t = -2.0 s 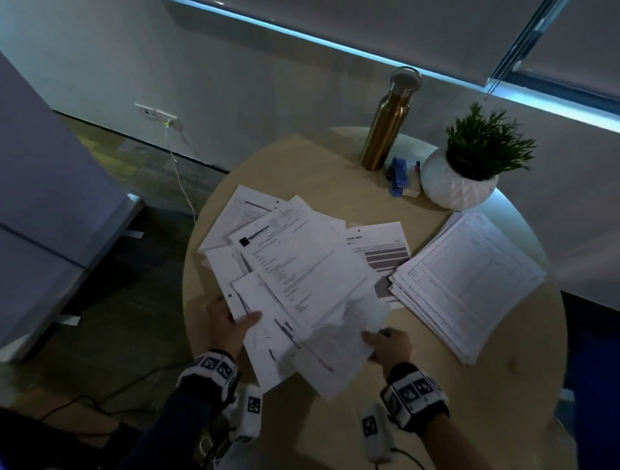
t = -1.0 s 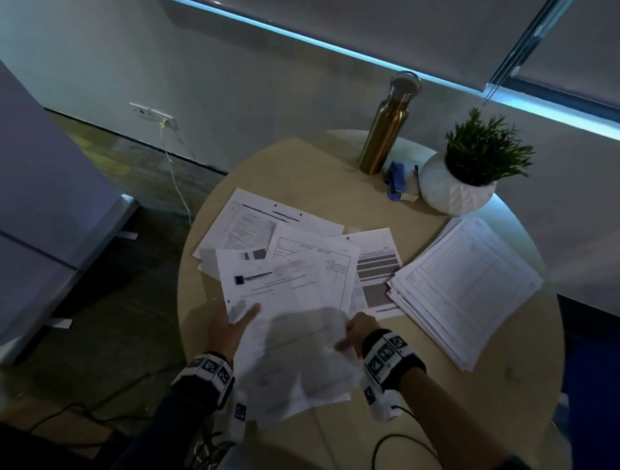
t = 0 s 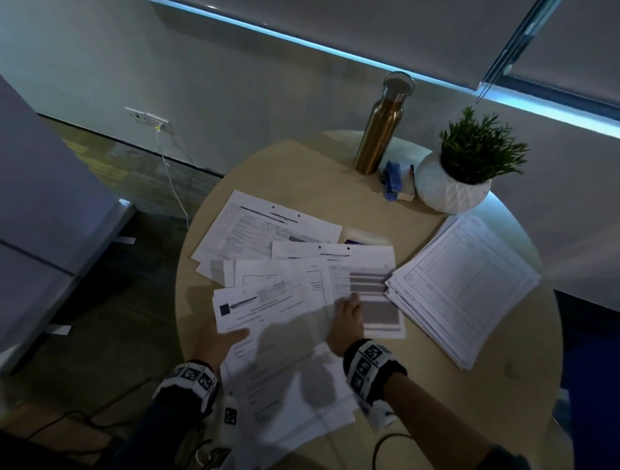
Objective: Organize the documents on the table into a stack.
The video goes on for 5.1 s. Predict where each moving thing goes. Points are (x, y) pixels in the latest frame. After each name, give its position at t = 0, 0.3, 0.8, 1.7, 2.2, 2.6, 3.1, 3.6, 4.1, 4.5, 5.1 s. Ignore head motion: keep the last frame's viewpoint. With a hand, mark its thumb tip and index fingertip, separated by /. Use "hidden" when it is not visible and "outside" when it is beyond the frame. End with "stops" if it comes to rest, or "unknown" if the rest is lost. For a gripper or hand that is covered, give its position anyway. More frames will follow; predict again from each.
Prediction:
printed papers with black logo: (283, 359) (275, 361) (287, 359) (340, 265) (315, 281) (287, 296) (287, 305) (334, 281) (341, 253) (326, 321) (319, 324)
stack of printed table forms: (463, 286) (463, 286) (463, 286) (463, 286) (463, 286) (463, 286) (463, 286) (463, 286) (463, 286) (476, 284) (468, 278)
sheet with dark gray bars: (366, 286) (340, 328) (335, 284) (377, 236) (299, 190) (241, 219) (278, 223) (389, 224) hidden hidden hidden
hole-punched printed forms: (260, 231) (260, 231) (260, 231) (260, 231) (260, 231) (266, 195) (258, 210) (324, 193) hidden hidden hidden
left hand: (250, 332)/(244, 317) (239, 333)/(232, 320) (265, 334)/(258, 325) (307, 278)/(298, 242) (279, 276)/(276, 267) (250, 291)/(237, 298) (248, 280)/(243, 278) (290, 254)/(287, 245) (303, 271)/(291, 254) (289, 310)/(276, 289) (288, 313)/(274, 298)
right hand: (335, 329)/(346, 301) (342, 290)/(351, 271) (336, 364)/(341, 370) (354, 292)/(374, 260) (359, 242)/(359, 242) (325, 231)/(328, 213) (324, 295)/(328, 281) (366, 288)/(373, 276) (368, 290)/(375, 274) (442, 306)/(470, 316) (474, 304)/(480, 306)

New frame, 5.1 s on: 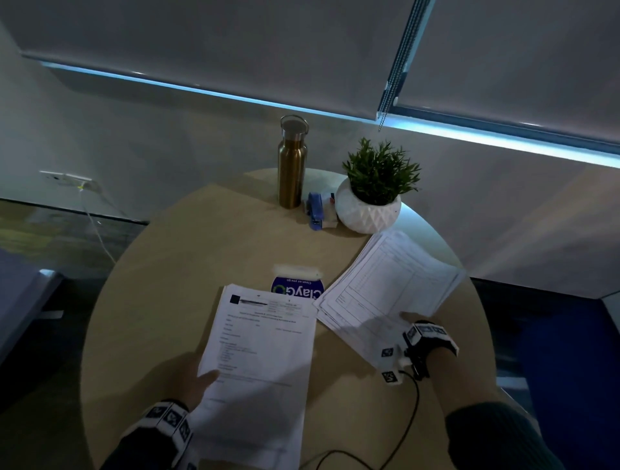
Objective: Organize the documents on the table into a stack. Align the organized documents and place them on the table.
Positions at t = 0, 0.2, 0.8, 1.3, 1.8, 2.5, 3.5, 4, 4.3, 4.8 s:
printed papers with black logo: (257, 373) (251, 370) (216, 374) (197, 300) hidden hidden hidden hidden hidden hidden
stack of printed table forms: (389, 296) (400, 290) (271, 385) (273, 332) (255, 349) (286, 330) (274, 357) (278, 357) (276, 359) (277, 344)
left hand: (219, 370)/(205, 355) (212, 365)/(205, 353) (221, 361)/(207, 353) (222, 344)/(214, 310) (235, 337)/(217, 316) (217, 346)/(211, 340) (217, 342)/(207, 322) (195, 301)/(201, 312) (199, 302)/(198, 310) (213, 328)/(209, 305)
right hand: (402, 319)/(411, 319) (413, 308)/(430, 307) (311, 379)/(322, 378) (295, 351)/(314, 333) (291, 352)/(305, 327) (329, 309)/(342, 294) (327, 361)/(346, 334) (373, 343)/(353, 336) (369, 339)/(351, 336) (323, 353)/(345, 333)

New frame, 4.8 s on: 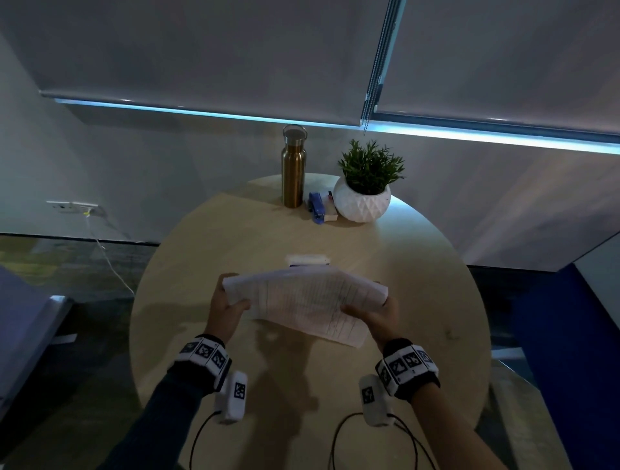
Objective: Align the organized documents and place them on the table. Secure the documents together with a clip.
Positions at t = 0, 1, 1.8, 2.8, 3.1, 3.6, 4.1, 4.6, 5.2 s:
stack of printed table forms: (307, 300) (309, 292) (305, 301) (303, 355) stops
small paper clip: (449, 333) (449, 333) (449, 333) hidden hidden (395, 318) (306, 311) (300, 306) hidden
left hand: (249, 300)/(244, 281) (262, 293)/(244, 274) (237, 307)/(223, 293) (294, 393)/(286, 341) (290, 436)/(300, 379) (315, 353)/(314, 348) (302, 318)/(304, 321) (300, 312)/(298, 306) (291, 300)/(291, 306)
right hand: (343, 308)/(360, 289) (348, 297)/(359, 282) (361, 306)/(360, 292) (432, 347)/(432, 334) (451, 338)/(448, 332) (380, 325)/(384, 320) (306, 316)/(310, 309) (310, 313)/(311, 315) (294, 422)/(297, 416)

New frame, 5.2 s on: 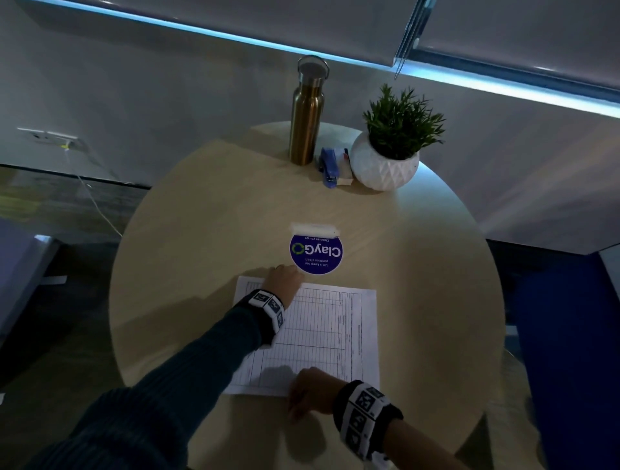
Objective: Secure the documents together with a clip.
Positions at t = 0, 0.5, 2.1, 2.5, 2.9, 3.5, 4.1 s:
right hand: (289, 416)/(292, 405) (290, 410)/(291, 399) (298, 429)/(296, 415) (300, 338)/(302, 332) (312, 278)/(309, 278) (311, 279)/(310, 278) (309, 294)/(312, 281)

